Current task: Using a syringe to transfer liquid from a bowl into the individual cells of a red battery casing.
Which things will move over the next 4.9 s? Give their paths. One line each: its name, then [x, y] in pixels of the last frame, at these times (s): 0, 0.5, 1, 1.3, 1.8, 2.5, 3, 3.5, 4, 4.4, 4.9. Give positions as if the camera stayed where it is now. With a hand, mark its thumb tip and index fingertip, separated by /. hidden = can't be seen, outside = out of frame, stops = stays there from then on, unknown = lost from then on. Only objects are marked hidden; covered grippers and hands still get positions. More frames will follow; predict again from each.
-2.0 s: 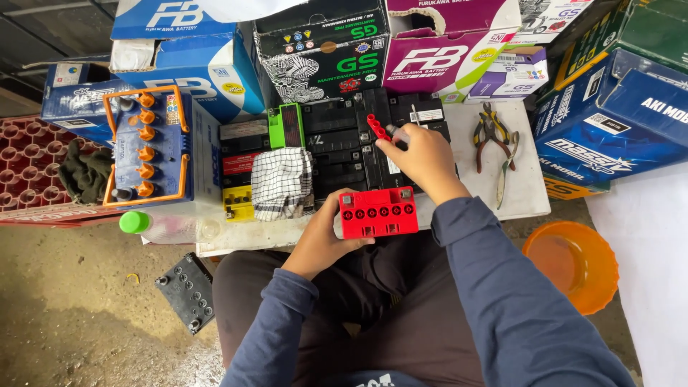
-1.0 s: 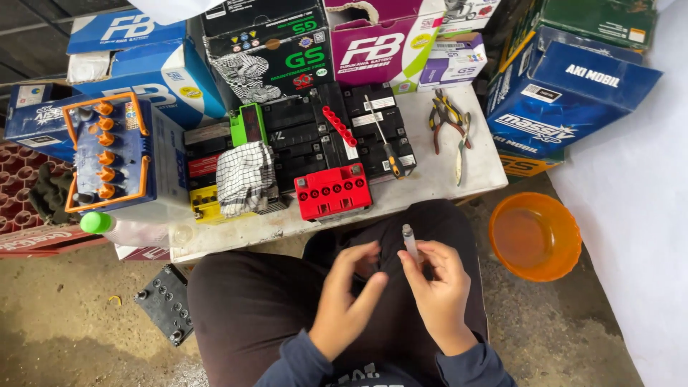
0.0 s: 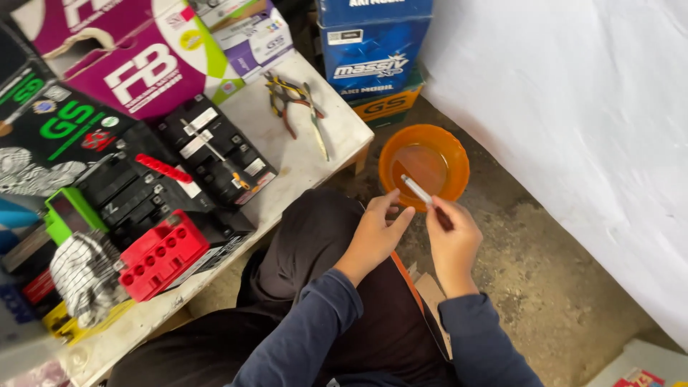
clear plastic syringe: [417, 190] [416, 169] [409, 166] [407, 165] [420, 178] [428, 190] [422, 192] stops
left hand: [411, 209]/[397, 193] [400, 195]/[382, 178] [388, 185]/[373, 172] [387, 186]/[375, 175] [385, 189]/[378, 180] stops
right hand: [432, 206]/[435, 198] [423, 173]/[420, 166] [414, 170]/[412, 162] [414, 170]/[410, 164] [431, 184]/[425, 175] [438, 193]/[435, 181] [430, 197]/[424, 191] [430, 199]/[423, 193] [432, 198]/[423, 193] stops

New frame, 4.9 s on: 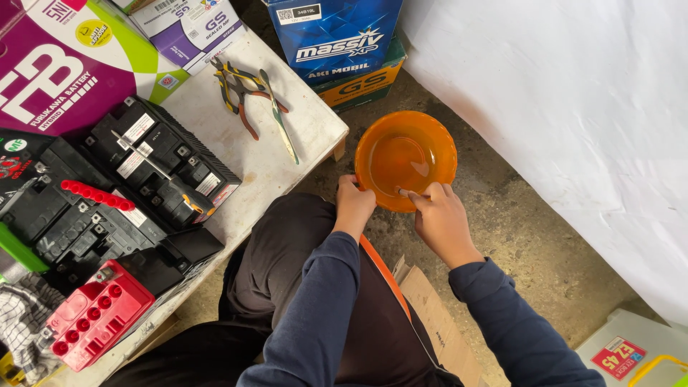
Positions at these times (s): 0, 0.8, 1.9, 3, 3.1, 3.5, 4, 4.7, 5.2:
clear plastic syringe: [407, 193] [409, 194] [410, 194] [420, 192] [426, 191] [423, 180] [315, 293] outside [86, 309]
left hand: [367, 192]/[359, 179] [365, 192]/[358, 180] [366, 191]/[359, 179] [367, 189]/[358, 177] [366, 188]/[356, 176] [364, 186]/[352, 162] [276, 318]/[259, 297] outside outside
right hand: [422, 203]/[408, 195] [428, 204]/[411, 198] [435, 203]/[416, 196] [440, 199]/[419, 180] [443, 196]/[430, 175] [456, 200]/[449, 190] [343, 304]/[331, 299] outside [90, 311]/[63, 309]

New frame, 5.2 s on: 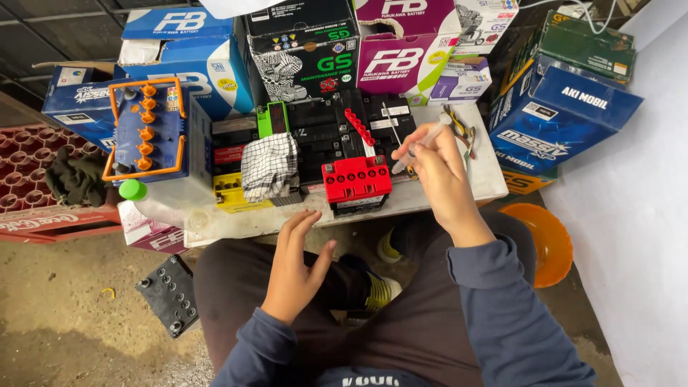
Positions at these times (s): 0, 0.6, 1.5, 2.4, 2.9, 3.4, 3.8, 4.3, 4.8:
clear plastic syringe: [419, 145] [406, 119] [396, 125] [397, 132] [395, 135] [388, 132] [392, 143] stops
left hand: [333, 245]/[318, 212] [340, 128]/[342, 123] [342, 130]/[345, 120] [351, 152]/[353, 127] [354, 152]/[357, 126] stops
right hand: [418, 148]/[412, 138] [412, 101]/[401, 123] [396, 121]/[388, 146] [428, 115]/[401, 155] [417, 112]/[398, 157] [421, 146]/[414, 116] [411, 142]/[394, 135] [415, 134]/[394, 139] [411, 128]/[393, 137]

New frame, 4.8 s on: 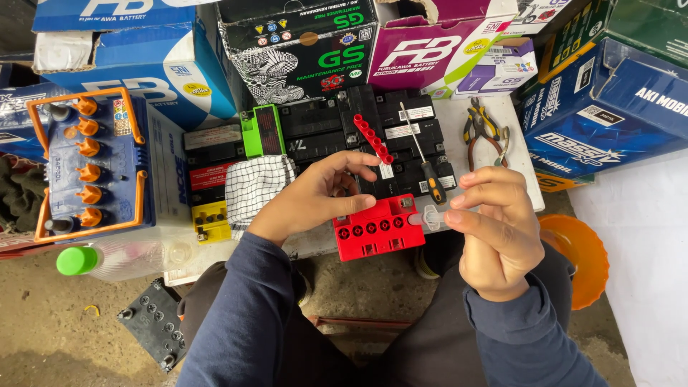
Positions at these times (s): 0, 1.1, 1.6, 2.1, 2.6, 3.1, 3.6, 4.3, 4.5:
right hand: [468, 205]/[439, 216] [459, 205]/[433, 215] [439, 233]/[441, 194] [437, 234]/[445, 189] [435, 234]/[445, 187] [435, 230]/[442, 190] stops

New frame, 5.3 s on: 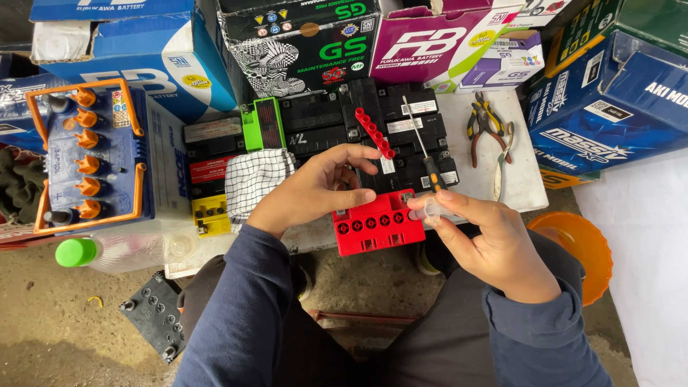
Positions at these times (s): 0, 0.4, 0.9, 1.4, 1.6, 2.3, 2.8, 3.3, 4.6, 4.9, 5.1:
clear plastic syringe: [430, 210] [430, 210] [429, 210] [429, 210] [429, 210] [428, 211] [429, 213] [428, 215] [430, 216] [447, 206] [441, 204]
right hand: [435, 226]/[441, 189] [434, 226]/[440, 190] [434, 224]/[441, 195] [433, 225]/[441, 196] [432, 224]/[441, 196] [433, 226]/[438, 197] [434, 226]/[437, 199] [432, 226]/[435, 201] [430, 220]/[432, 198] [442, 213]/[447, 184] [444, 210]/[439, 182]

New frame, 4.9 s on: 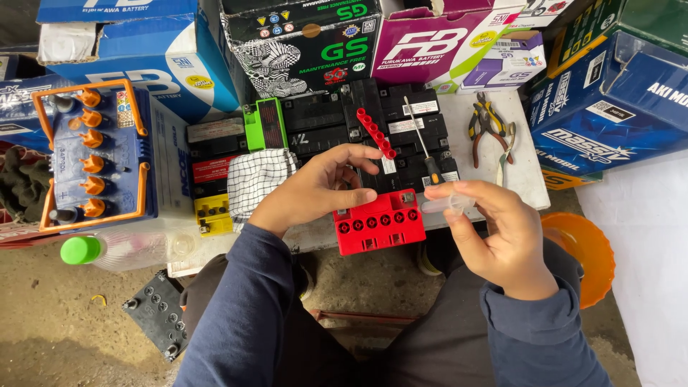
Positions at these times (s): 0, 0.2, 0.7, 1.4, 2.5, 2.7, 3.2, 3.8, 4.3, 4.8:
clear plastic syringe: [448, 204] [442, 202] [448, 195] [511, 268] [594, 291] [593, 288] [581, 288] [574, 289] [574, 292] [564, 296]
left hand: [372, 199]/[377, 156] [372, 198]/[375, 154] [349, 187]/[345, 167] [504, 336]/[510, 317] [679, 342]/[620, 290] [632, 314]/[606, 279] [526, 241]/[512, 220] [535, 242]/[524, 224] [531, 238]/[524, 224] [522, 235]/[517, 222]
right hand: [443, 211]/[447, 182] [444, 208]/[440, 180] [456, 198]/[460, 168] [516, 281]/[540, 284] [599, 317]/[605, 310] [598, 309]/[605, 306] [591, 303]/[594, 296] [582, 302]/[587, 294] [578, 304]/[582, 294] [572, 308]/[573, 300]

